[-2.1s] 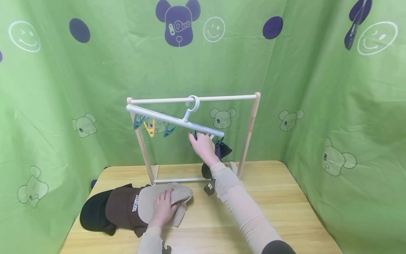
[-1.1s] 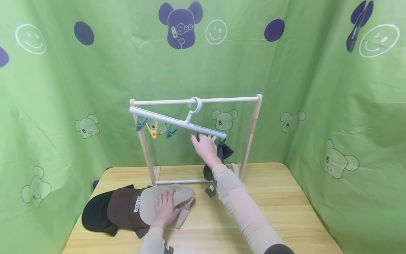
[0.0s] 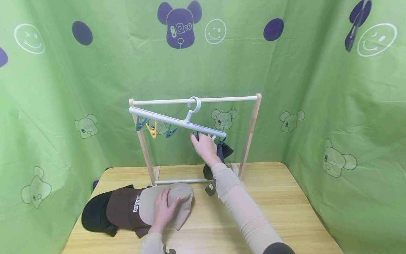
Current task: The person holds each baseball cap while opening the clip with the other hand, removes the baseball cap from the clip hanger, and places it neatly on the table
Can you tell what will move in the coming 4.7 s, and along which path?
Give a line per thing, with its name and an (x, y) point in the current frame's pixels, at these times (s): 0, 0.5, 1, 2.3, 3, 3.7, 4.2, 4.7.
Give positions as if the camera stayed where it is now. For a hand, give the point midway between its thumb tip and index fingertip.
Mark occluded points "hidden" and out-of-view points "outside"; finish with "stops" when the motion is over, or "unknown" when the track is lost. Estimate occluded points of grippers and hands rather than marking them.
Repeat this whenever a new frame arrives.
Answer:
left hand: (185, 191) (185, 188) (190, 186) (196, 181) (198, 179) (203, 174) unknown
right hand: (204, 139) (204, 139) (204, 139) (202, 141) (209, 143) (222, 144) (228, 143) (228, 143)

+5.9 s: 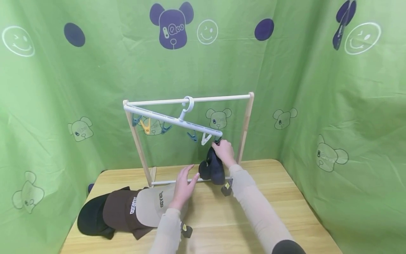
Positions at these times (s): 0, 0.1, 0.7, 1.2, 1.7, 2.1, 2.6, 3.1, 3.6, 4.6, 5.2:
navy baseball cap: (213, 167) (214, 166) (217, 168) stops
pale blue clip hanger: (180, 123) (180, 123) (179, 124) (179, 125) (175, 125) (173, 126) (172, 126) (171, 126) (170, 125) (172, 126) (176, 126)

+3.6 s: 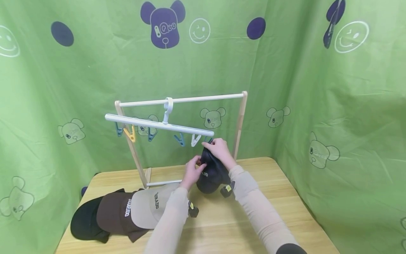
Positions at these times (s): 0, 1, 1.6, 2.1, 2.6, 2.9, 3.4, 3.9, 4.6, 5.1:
navy baseball cap: (212, 171) (211, 171) (212, 170) (209, 170) (202, 173) (199, 175) stops
pale blue clip hanger: (164, 126) (165, 126) (170, 126) (172, 126) (172, 125) (171, 124) (171, 125) (172, 125) (176, 123) (180, 123)
left hand: (215, 161) (211, 162) (212, 159) (211, 156) (205, 159) (202, 160) stops
right hand: (216, 146) (219, 144) (224, 141) (224, 141) (221, 144) (219, 146) (218, 146) (218, 147) (221, 148) (224, 147)

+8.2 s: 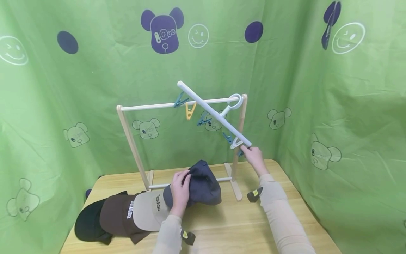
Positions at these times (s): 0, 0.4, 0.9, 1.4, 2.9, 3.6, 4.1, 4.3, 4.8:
navy baseball cap: (199, 185) (199, 186) (199, 190) (198, 194) (199, 201) (200, 205) stops
left hand: (200, 171) (200, 172) (202, 175) (203, 179) (211, 189) (214, 194) (214, 195) stops

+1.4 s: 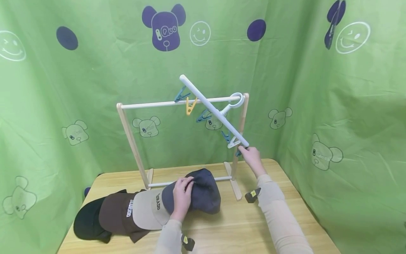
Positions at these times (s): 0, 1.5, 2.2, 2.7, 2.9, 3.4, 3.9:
navy baseball cap: (198, 193) (198, 200) (200, 204) stops
left hand: (203, 178) (210, 189) (213, 193) (214, 195) (214, 195) stops

